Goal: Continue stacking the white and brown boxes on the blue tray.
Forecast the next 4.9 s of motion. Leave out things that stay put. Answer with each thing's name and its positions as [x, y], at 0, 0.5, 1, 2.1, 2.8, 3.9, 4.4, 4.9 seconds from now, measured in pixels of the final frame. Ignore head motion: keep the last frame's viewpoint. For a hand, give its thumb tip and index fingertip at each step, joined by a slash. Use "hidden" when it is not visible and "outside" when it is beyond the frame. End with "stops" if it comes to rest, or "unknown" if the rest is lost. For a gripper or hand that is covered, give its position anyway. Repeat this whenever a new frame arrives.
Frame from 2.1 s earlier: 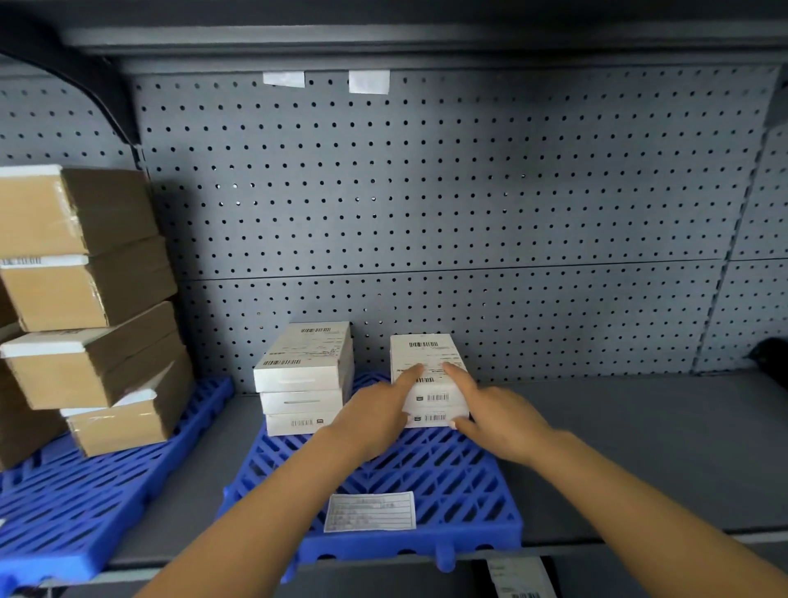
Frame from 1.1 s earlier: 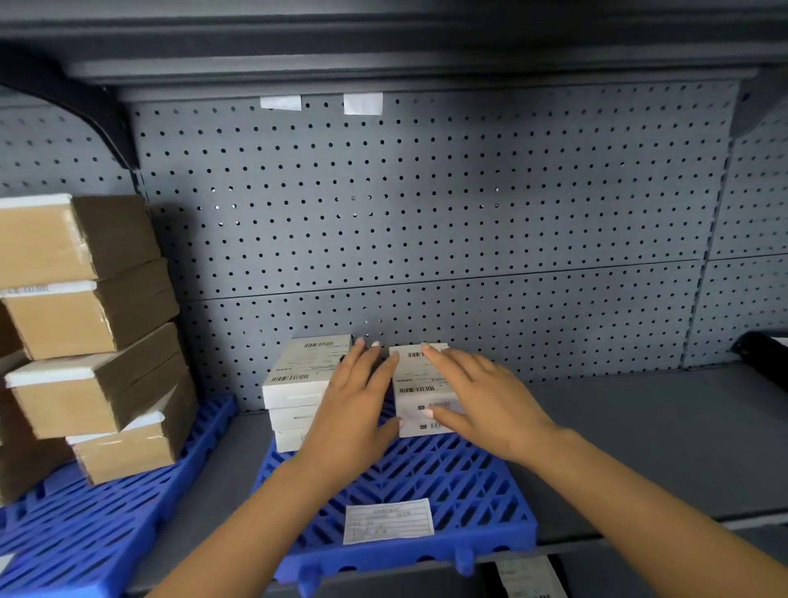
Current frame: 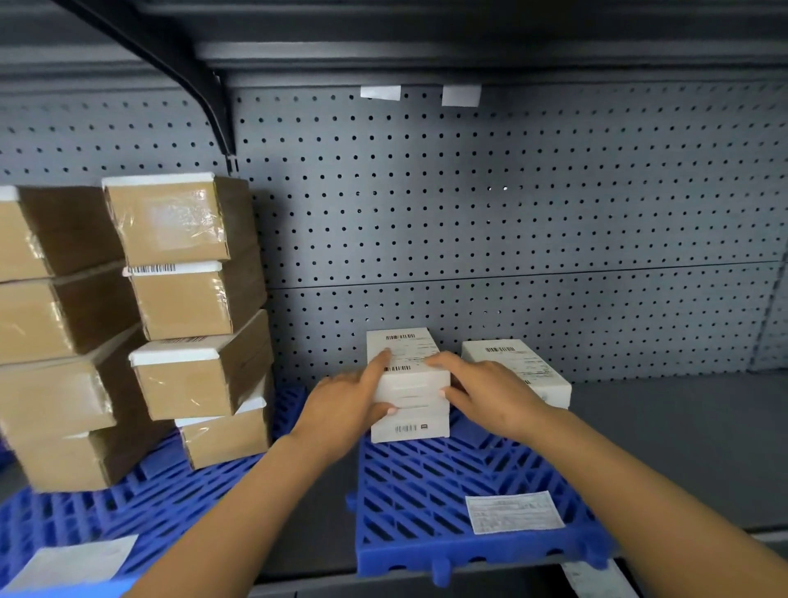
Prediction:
left hand: [396, 397]/[387, 340] [383, 421]/[387, 349] [384, 422]/[388, 351] [518, 397]/[502, 356] [509, 407]/[494, 357] [479, 411]/[453, 336] [331, 436]/[308, 359] [179, 467]/[184, 368]
right hand: [439, 382]/[424, 353] [432, 397]/[428, 346] [429, 410]/[426, 353] [551, 406]/[538, 367] [547, 402]/[531, 365] [567, 404]/[539, 344] [405, 418]/[383, 360] [257, 462]/[250, 390]

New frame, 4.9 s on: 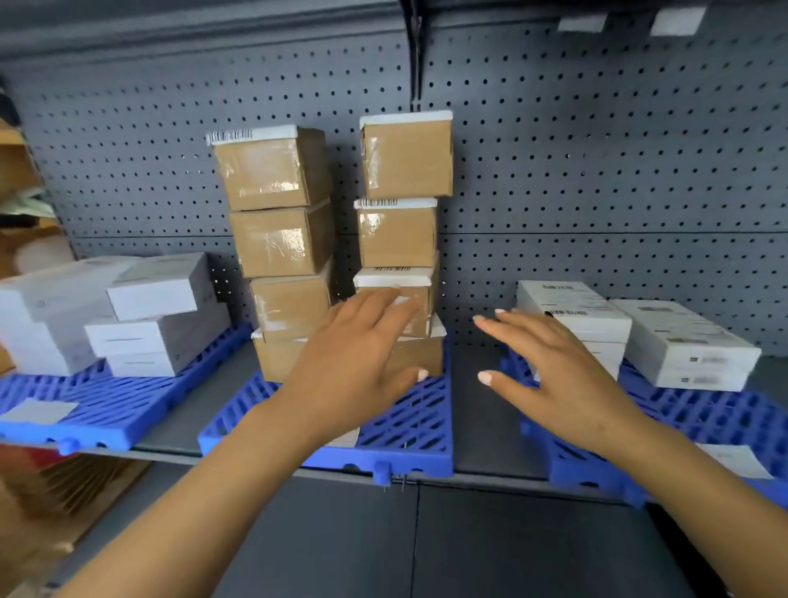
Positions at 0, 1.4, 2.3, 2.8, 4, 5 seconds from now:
left hand: [424, 367]/[424, 288] [407, 327]/[365, 250] [385, 321]/[359, 255] [401, 325]/[370, 253] [414, 260]/[381, 173] [421, 259]/[377, 175]
right hand: [483, 373]/[473, 313] [423, 324]/[429, 251] [420, 311]/[438, 247] [423, 319]/[450, 249] [423, 265]/[426, 188] [421, 261]/[428, 179]

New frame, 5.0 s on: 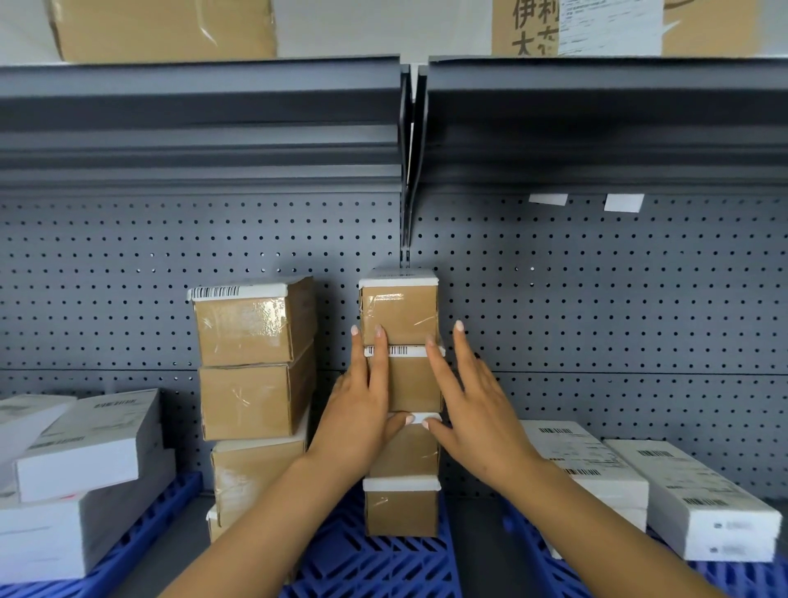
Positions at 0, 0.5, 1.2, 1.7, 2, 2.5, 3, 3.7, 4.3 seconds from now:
brown cardboard box: [252, 472] [252, 472] [252, 472] [252, 472] [252, 472] [252, 472] [252, 472] [255, 474] [266, 450]
left hand: [419, 411]/[376, 327] [417, 409]/[375, 326] [397, 488]/[372, 400] [399, 489]/[374, 401] [409, 503]/[385, 409] [372, 565]/[359, 478] [242, 591]/[232, 503] [222, 519]/[212, 437] [250, 486]/[232, 413]
right hand: [420, 414]/[431, 335] [413, 414]/[436, 337] [422, 497]/[438, 413] [422, 494]/[439, 417] [424, 501]/[442, 419] [445, 583]/[439, 479] [360, 581]/[357, 479] [259, 518]/[277, 420] [285, 488]/[286, 405]

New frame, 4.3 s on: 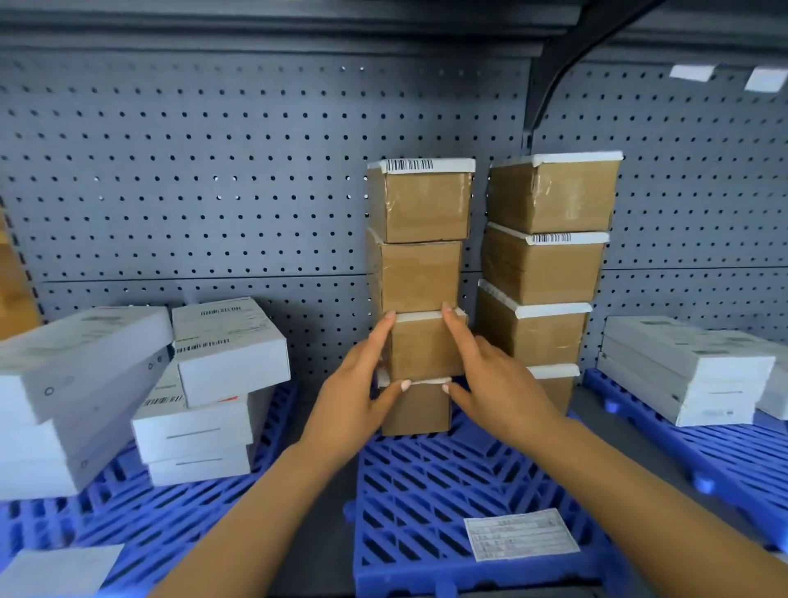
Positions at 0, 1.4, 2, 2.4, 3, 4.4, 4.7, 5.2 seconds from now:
left hand: [412, 379]/[390, 308] [416, 332]/[369, 264] [414, 330]/[391, 273] [426, 289]/[371, 196] [420, 289]/[379, 205] [422, 366]/[412, 290] [406, 399]/[406, 312] [402, 399]/[403, 312]
right hand: [439, 381]/[451, 298] [428, 332]/[464, 246] [429, 332]/[478, 245] [426, 281]/[446, 187] [427, 293]/[453, 196] [444, 370]/[439, 307] [437, 386]/[431, 316] [433, 382]/[426, 316]

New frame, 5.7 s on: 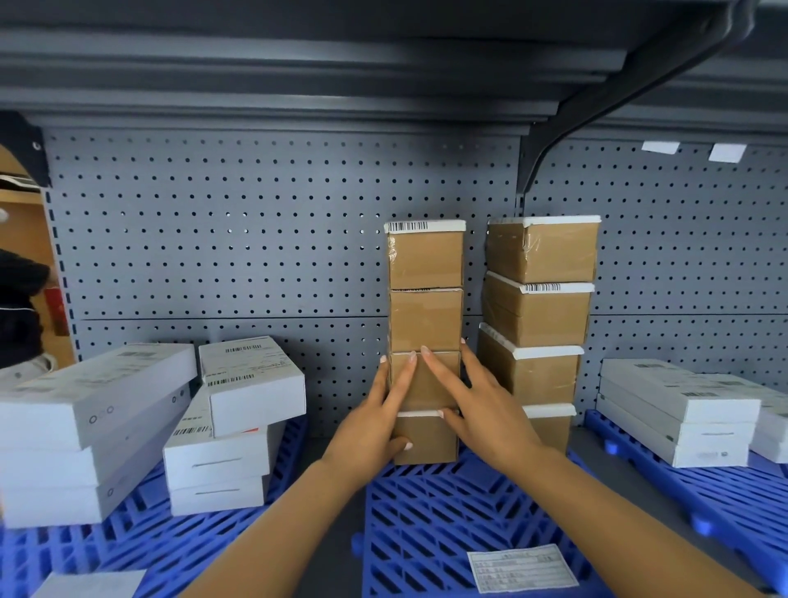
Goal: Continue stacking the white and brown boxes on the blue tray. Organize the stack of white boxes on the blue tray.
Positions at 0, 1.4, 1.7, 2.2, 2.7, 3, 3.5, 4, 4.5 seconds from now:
left hand: [409, 436]/[411, 354] [546, 404]/[546, 314] [532, 410]/[519, 320] [534, 409]/[520, 319] [532, 397]/[523, 305] [533, 398]/[527, 305] [548, 469]/[527, 386] [504, 565]/[490, 481] outside
right hand: [438, 402]/[429, 346] [564, 401]/[599, 320] [554, 410]/[583, 326] [553, 410]/[580, 327] [550, 387]/[583, 308] [550, 385]/[582, 306] [584, 481]/[574, 397] outside/[558, 503] outside/[506, 588]

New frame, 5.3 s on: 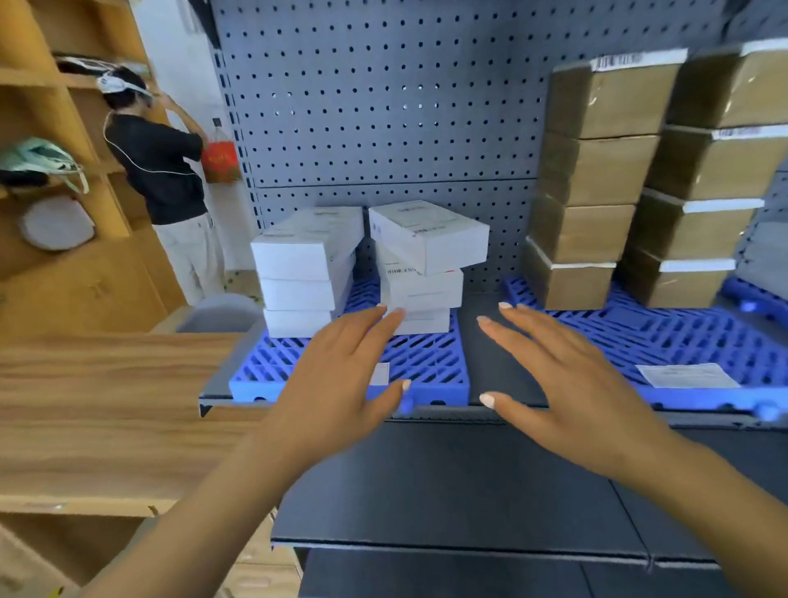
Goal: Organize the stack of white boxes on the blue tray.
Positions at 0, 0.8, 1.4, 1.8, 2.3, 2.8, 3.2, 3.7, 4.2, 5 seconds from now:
white box with shipping label: [427, 234] [427, 234] [433, 241] [431, 239] [437, 238] [450, 233] [453, 233] [420, 231] stops
left hand: [407, 378]/[395, 313] [426, 290]/[415, 233] [420, 285]/[415, 217] [396, 265]/[423, 236] [435, 262]/[432, 239] [452, 265]/[431, 212] [458, 272]/[440, 228] [409, 274]/[402, 218] [412, 301]/[400, 223] [408, 298]/[398, 222]
right hand: [489, 399]/[481, 313] [469, 283]/[475, 213] [471, 287]/[467, 233] [459, 300]/[451, 245] [481, 269]/[486, 208] [475, 283]/[476, 219] [471, 273]/[478, 208] [439, 289]/[433, 224] [433, 296]/[451, 214] [431, 298]/[449, 214]

